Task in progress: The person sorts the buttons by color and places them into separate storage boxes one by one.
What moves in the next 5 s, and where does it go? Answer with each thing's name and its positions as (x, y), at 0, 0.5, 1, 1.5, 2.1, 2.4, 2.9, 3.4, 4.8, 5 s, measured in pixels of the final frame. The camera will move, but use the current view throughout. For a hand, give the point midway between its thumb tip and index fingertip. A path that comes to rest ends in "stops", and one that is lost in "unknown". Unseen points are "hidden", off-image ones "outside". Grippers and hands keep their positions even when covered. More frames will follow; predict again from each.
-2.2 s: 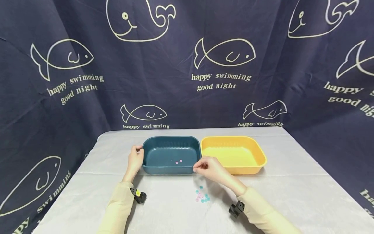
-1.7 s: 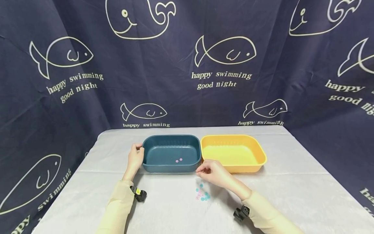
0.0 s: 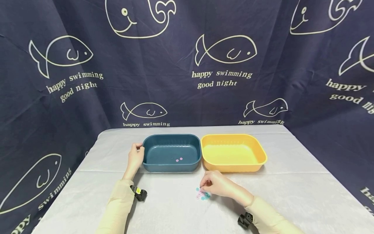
small pink button: (200, 192) (200, 192) (201, 193) (201, 193) (201, 193) (202, 191) (202, 183) (200, 179) (192, 159) (191, 158)
right hand: (204, 190) (205, 192) (204, 194) (204, 192) (207, 191) (208, 189) (207, 185) (206, 180) (197, 159) (195, 158)

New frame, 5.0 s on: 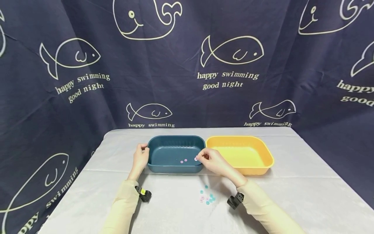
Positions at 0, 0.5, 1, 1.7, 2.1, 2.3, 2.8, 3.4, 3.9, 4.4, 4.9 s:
small pink button: (196, 159) (194, 157) (192, 155) (190, 156) (188, 155) (189, 155) (188, 152) (189, 150) (189, 149) (190, 155) (192, 161)
right hand: (200, 160) (199, 157) (197, 156) (195, 155) (194, 155) (194, 154) (194, 152) stops

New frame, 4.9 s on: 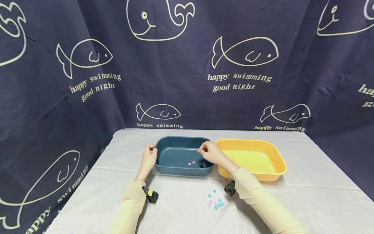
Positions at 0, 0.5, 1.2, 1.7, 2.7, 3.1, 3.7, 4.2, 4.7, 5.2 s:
right hand: (203, 153) (205, 155) (210, 163) (211, 169) (212, 184) (214, 190) (215, 201) (215, 205) stops

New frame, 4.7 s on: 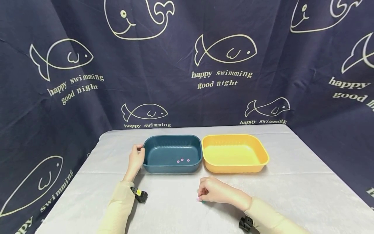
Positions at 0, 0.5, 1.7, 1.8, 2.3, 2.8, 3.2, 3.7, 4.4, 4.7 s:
small pink button: (199, 197) (200, 197) (199, 192) (199, 191) (199, 180) (197, 174) (195, 168) (193, 160) (190, 155) (189, 153)
right hand: (202, 200) (204, 200) (205, 192) (204, 191) (204, 182) (202, 174) (199, 168) (198, 161) (196, 155) (194, 154)

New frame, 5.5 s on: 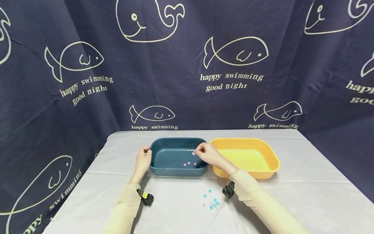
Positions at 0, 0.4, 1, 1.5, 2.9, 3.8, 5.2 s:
small pink button: (193, 153) (193, 151) (193, 150) (193, 150) (193, 163) stops
right hand: (200, 154) (200, 152) (198, 150) (197, 150) (198, 154) (201, 160) (204, 178)

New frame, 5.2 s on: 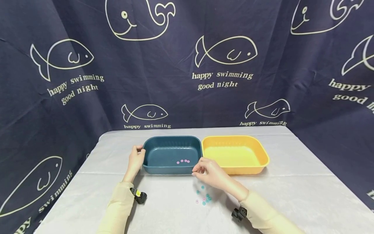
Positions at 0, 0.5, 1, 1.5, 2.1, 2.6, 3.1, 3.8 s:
right hand: (196, 175) (199, 179) (199, 190) (200, 197) (201, 204) (200, 205) (200, 205) (198, 196)

